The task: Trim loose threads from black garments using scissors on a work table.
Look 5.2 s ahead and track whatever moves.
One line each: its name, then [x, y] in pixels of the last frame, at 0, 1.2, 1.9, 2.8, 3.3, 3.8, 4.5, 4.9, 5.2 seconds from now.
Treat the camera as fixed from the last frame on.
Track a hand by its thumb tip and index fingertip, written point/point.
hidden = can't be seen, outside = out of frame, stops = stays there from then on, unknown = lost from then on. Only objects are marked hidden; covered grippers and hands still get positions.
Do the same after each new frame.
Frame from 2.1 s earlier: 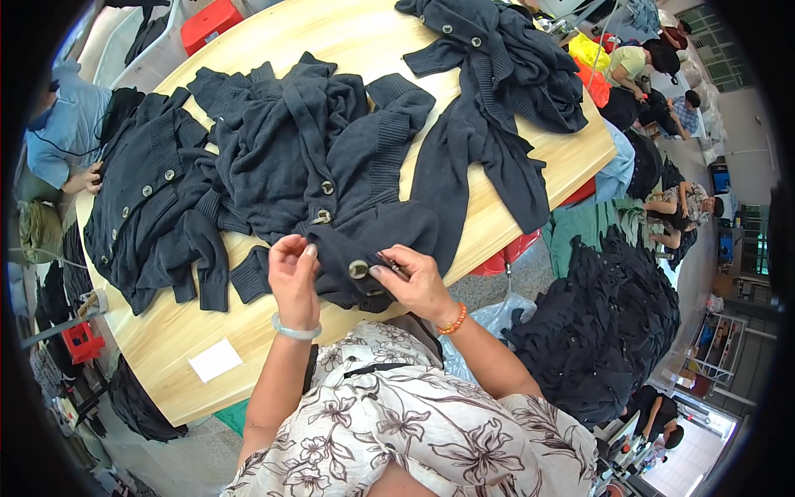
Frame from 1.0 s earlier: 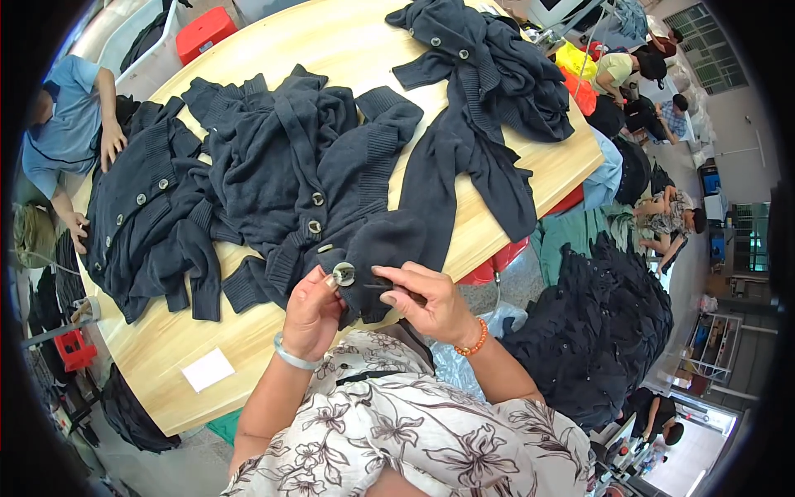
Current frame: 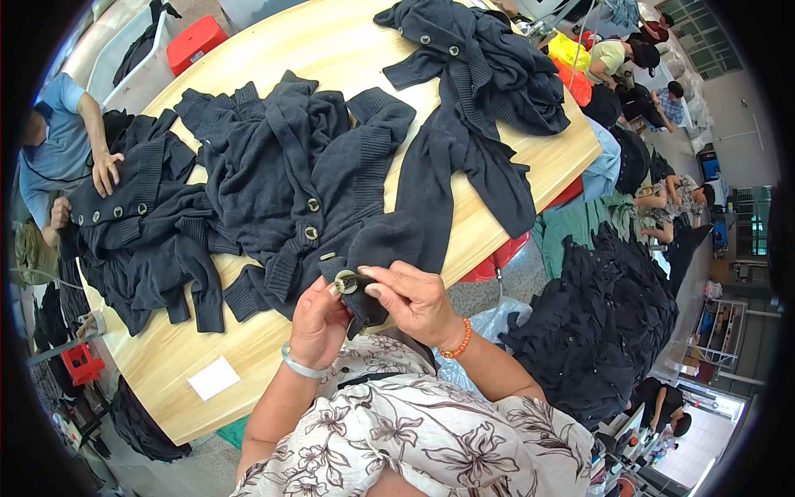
small thread snips: [373, 286] [378, 295] [379, 300] [403, 304] [374, 291] [366, 291] [375, 301] [401, 311] [424, 259]
left hand: [336, 282]/[348, 267] [347, 293]/[344, 297] [343, 282]/[347, 290] [333, 283]/[356, 271] [335, 284]/[356, 264] [336, 285]/[354, 273] [337, 279]/[351, 269] [331, 272]/[344, 268] [327, 268]/[340, 262]
right hand: [376, 288]/[370, 267] [373, 289]/[361, 271] [381, 291]/[369, 275] [379, 317]/[382, 281] [384, 298]/[374, 267] [381, 296]/[368, 269] [372, 298]/[368, 270] [379, 325]/[378, 319] [391, 265]/[393, 248]

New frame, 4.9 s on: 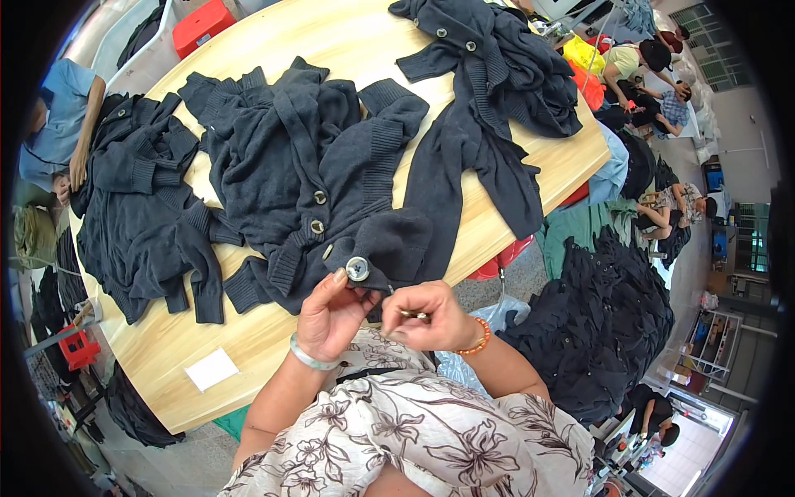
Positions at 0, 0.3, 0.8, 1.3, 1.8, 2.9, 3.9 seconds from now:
small thread snips: [410, 314] [434, 261] [380, 233] [419, 272] [396, 283] [397, 300] [405, 294]
left hand: [338, 271]/[352, 267] [334, 266]/[348, 260] [373, 296]/[372, 280] [339, 269]/[361, 260] [354, 279]/[365, 264] [359, 290]/[367, 281] [343, 281]/[365, 268]
right hand: [387, 327]/[386, 321] [401, 266]/[403, 248] [361, 248]/[364, 254] [387, 272]/[393, 253] [376, 288]/[378, 262] [385, 297]/[388, 280] [405, 306]/[395, 270]

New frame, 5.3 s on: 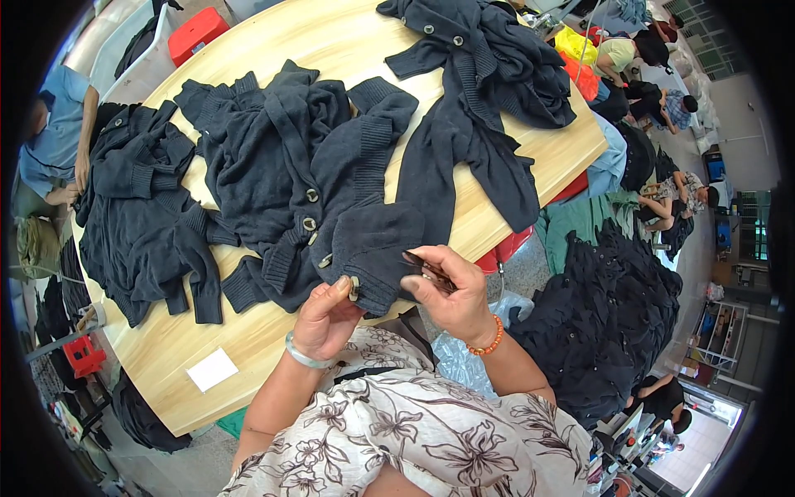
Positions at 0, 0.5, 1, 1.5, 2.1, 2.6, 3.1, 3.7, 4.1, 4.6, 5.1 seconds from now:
black buttoned cardigan: [338, 221] [338, 222] [335, 222] [335, 223] [331, 223] [323, 231] [390, 275] [311, 341] [254, 443] [411, 373] [482, 312]
small thread snips: [429, 271] [385, 295] [430, 266] [402, 273] [409, 277] [448, 273] [450, 272] [453, 270] [455, 269] hidden hidden
left hand: [343, 276]/[361, 273] [343, 277]/[361, 277] [332, 269]/[355, 264] [359, 279]/[376, 278] [387, 297]/[394, 284] [411, 313]/[405, 302] [378, 311]/[370, 275] [190, 426]/[153, 400] unknown
right hand: [401, 285]/[406, 256] [390, 288]/[380, 273] [402, 265]/[410, 262] [385, 279]/[380, 264] [401, 282]/[396, 264] [433, 269]/[440, 272] [717, 295]/[697, 306] [612, 202]/[597, 201] [434, 277]/[438, 273] [526, 291]/[532, 262] [670, 189]/[662, 143]

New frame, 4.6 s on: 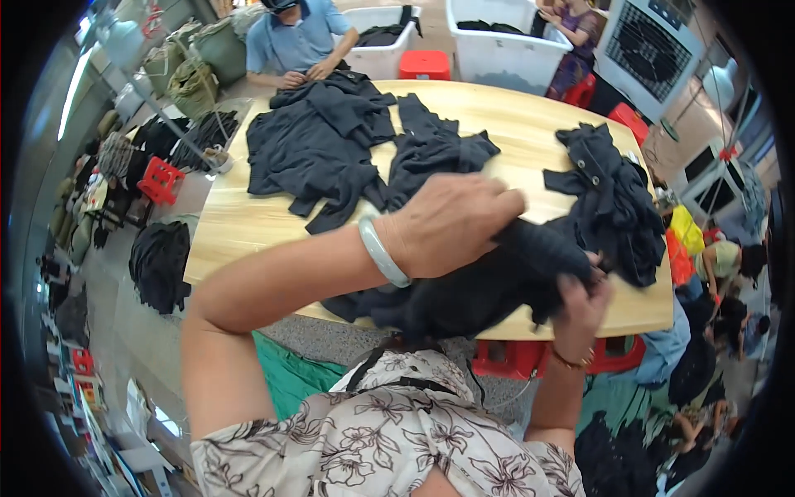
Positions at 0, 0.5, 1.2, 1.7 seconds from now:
black buttoned cardigan: [466, 286] [530, 238] [302, 239] [307, 272]
left hand: [484, 237]/[507, 214] [480, 162]/[492, 122] [255, 224]/[252, 212] [262, 248]/[245, 233]
right hand: [555, 276]/[565, 259] [666, 254]/[670, 232] [360, 195]/[354, 197] [405, 235]/[441, 220]

